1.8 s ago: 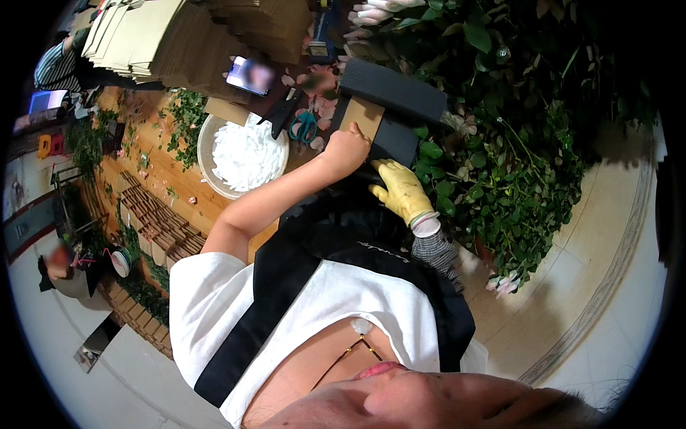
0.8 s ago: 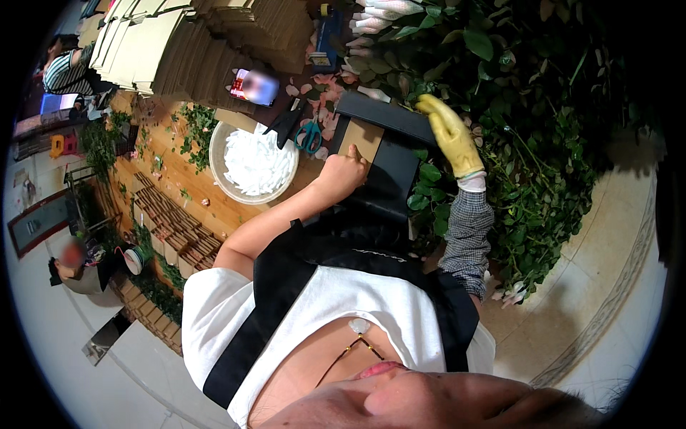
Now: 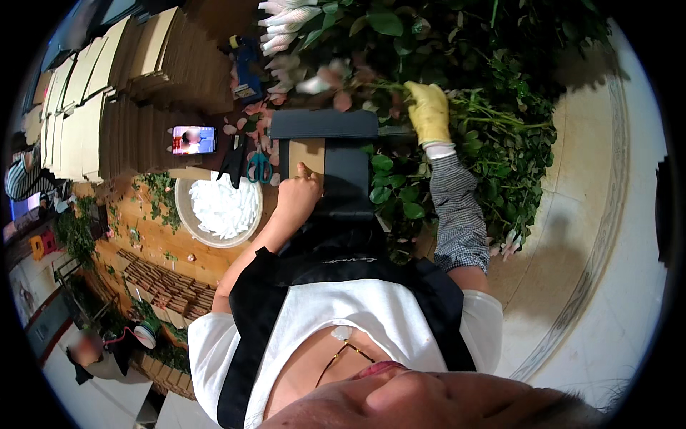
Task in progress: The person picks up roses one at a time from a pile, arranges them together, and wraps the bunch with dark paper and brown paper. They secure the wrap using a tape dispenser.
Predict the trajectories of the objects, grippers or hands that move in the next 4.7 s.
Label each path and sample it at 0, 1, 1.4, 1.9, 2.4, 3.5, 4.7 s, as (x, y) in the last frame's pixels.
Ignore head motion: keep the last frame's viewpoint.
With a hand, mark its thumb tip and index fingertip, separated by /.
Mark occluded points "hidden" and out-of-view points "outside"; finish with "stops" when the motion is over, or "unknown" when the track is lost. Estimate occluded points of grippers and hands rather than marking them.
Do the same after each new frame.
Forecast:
pink long-stemmed rose: (402, 91) (412, 104) (415, 107) (427, 94) (434, 110) (389, 181) (385, 190)
pink long-stemmed rose: hidden hidden hidden hidden hidden (397, 87) (391, 168)
left hand: (318, 191)/(308, 179) (322, 185)/(310, 172) (325, 180)/(315, 170) (326, 181)/(314, 170) (324, 183)/(312, 168) (319, 188)/(322, 167) (306, 187)/(313, 173)
right hand: (414, 106)/(408, 86) (395, 101)/(399, 86) (416, 95)/(428, 92) (443, 89)/(439, 81) (529, 170)/(527, 154) (402, 87)/(403, 85) (429, 185)/(425, 177)

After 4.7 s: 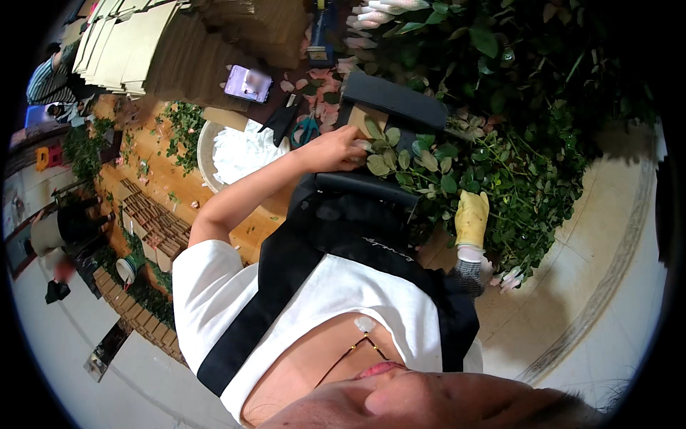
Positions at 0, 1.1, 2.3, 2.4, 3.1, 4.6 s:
pink long-stemmed rose: hidden hidden (469, 122) (454, 130) (435, 173) (446, 176)
left hand: (351, 166)/(362, 155) (351, 157)/(364, 146) (347, 155)/(361, 143) (348, 155)/(362, 143) (354, 156)/(364, 137) (348, 152)/(360, 124)
right hand: (462, 201)/(461, 192) (473, 145)/(480, 127) (516, 168)/(513, 139) (510, 176)/(505, 151) (468, 191)/(468, 175) (516, 121)/(514, 99)

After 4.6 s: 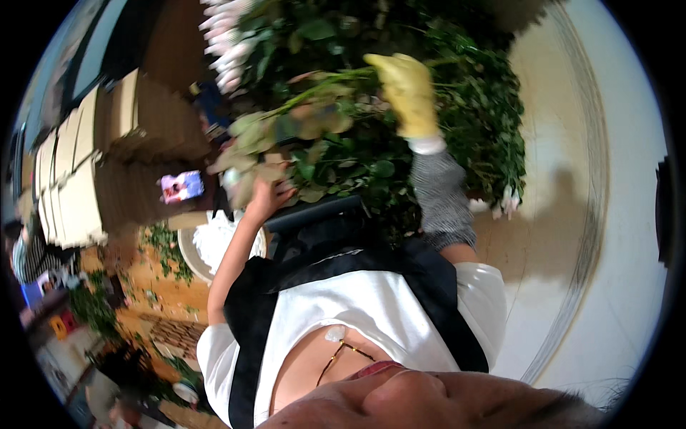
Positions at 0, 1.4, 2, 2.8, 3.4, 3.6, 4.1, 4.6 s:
pink long-stemmed rose: (327, 88) (367, 153) (365, 147) stops
pink long-stemmed rose: hidden hidden hidden hidden (363, 43) (370, 47) (384, 34) (363, 145)
left hand: (290, 191)/(286, 163) (307, 183)/(303, 152) (305, 180)/(296, 156) (281, 193)/(278, 167) (288, 189)/(284, 164) (290, 187)/(285, 162) (296, 184)/(290, 160) (301, 186)/(293, 164)
right hand: (384, 76)/(378, 58) (409, 146)/(404, 136) (410, 143)/(406, 133) (355, 94)/(361, 98) (380, 56)/(382, 51) (382, 59)/(384, 49) (440, 32)/(445, 24) (419, 149)/(415, 138)

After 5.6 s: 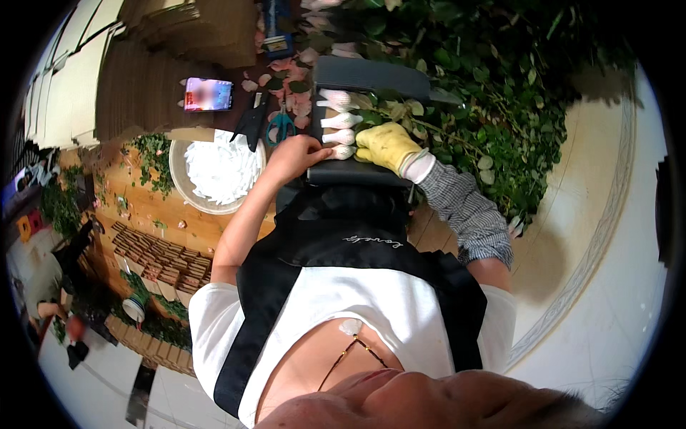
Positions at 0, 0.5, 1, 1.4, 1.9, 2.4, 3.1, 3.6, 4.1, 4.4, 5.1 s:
pink long-stemmed rose: (423, 163) (410, 156) (410, 156) (410, 156) (410, 156) (410, 156) (410, 156) (410, 156) (407, 157) (411, 156) (412, 154)
pink long-stemmed rose: (426, 148) (416, 142) stops
pink long-stemmed rose: (429, 135) (429, 135) (417, 125) (418, 130) (413, 125) stops
pink long-stemmed rose: (431, 127) (431, 127) (431, 127) (431, 127) (426, 116) (423, 115) (418, 113) stops
pink long-stemmed rose: (431, 118) (431, 118) (431, 118) (431, 118) (423, 108) (430, 110) (418, 107) stops
white net bud sleeves: (336, 145) (315, 133) (295, 119) (280, 116) (308, 116) (319, 119) hidden hidden hidden hidden hidden
left hand: (329, 152)/(319, 152) (316, 130)/(312, 136) (307, 122)/(300, 125) (279, 113)/(280, 115) (301, 114)/(299, 114) (332, 113)/(322, 120) (206, 192)/(190, 191) (330, 121)/(331, 120) (321, 139)/(321, 123) (348, 164)/(341, 156) (368, 141)/(356, 126)
right hand: (361, 156)/(365, 149) (361, 143)/(371, 136) (362, 131)/(368, 123) (364, 123)/(368, 119) (370, 108)/(374, 114) (380, 104)/(387, 107) (379, 121)/(378, 107) (352, 144)/(362, 138) (346, 155)/(357, 141) (354, 126)/(363, 123) (361, 122)/(358, 108)

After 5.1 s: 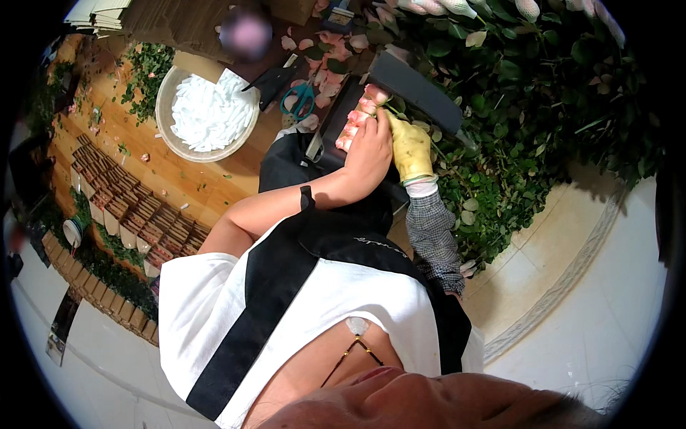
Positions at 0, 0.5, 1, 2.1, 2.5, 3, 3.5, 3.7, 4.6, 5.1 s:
pink long-stemmed rose: (418, 175) (419, 176) (425, 192) hidden hidden hidden hidden hidden hidden hidden
pink long-stemmed rose: (423, 163) (426, 165) (435, 185) hidden hidden hidden hidden hidden hidden hidden
pink long-stemmed rose: (431, 150) (433, 154) (437, 174) hidden hidden hidden hidden hidden hidden hidden
pink long-stemmed rose: (437, 140) (441, 144) (440, 165) hidden hidden hidden hidden hidden hidden hidden
pink long-stemmed rose: (443, 132) (447, 136) (444, 156) hidden hidden hidden hidden hidden hidden hidden
left hand: (380, 146)/(375, 127) (375, 150)/(369, 128) (348, 132)/(349, 128) (256, 62)/(262, 38) unknown
right hand: (383, 126)/(385, 112) (384, 125)/(385, 101) (375, 211)/(367, 190) (382, 132)/(386, 103) (381, 129)/(383, 99) stops

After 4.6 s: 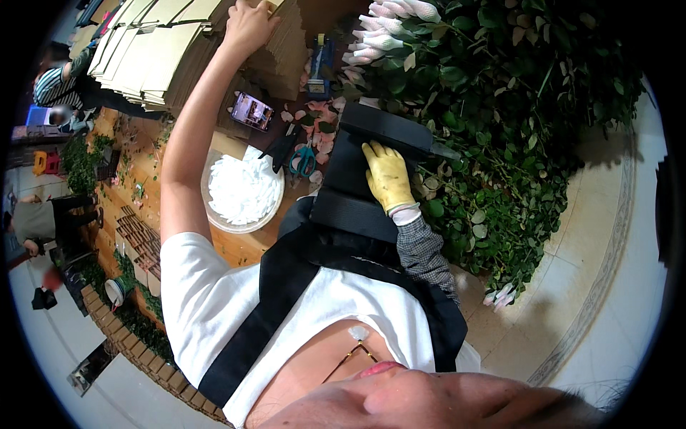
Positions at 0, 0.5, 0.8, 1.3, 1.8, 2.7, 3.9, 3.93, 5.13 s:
brown cardboard piece: hidden (267, 12) (239, 58) (360, 168) (357, 159) (365, 159) (365, 159) (365, 159) hidden
pair of roses with white net sleeves: hidden hidden hidden hidden hidden (542, 245) (517, 241) (512, 237) (434, 193)
left hand: (273, 18)/(263, 2) (268, 14)/outside (269, 92)/(239, 46) (360, 160)/(347, 162) (361, 211)/(358, 182) (329, 199)/(338, 174) (374, 188)/(369, 167) (373, 182)/(372, 166) (368, 141)/(369, 143)
right hand: (373, 169)/(368, 144) (374, 166)/(368, 144) (372, 168)/(367, 145) (387, 175)/(383, 156) (369, 178)/(369, 151) (540, 222)/(553, 228) (538, 253)/(542, 241) (531, 247)/(535, 235) (452, 212)/(456, 196)

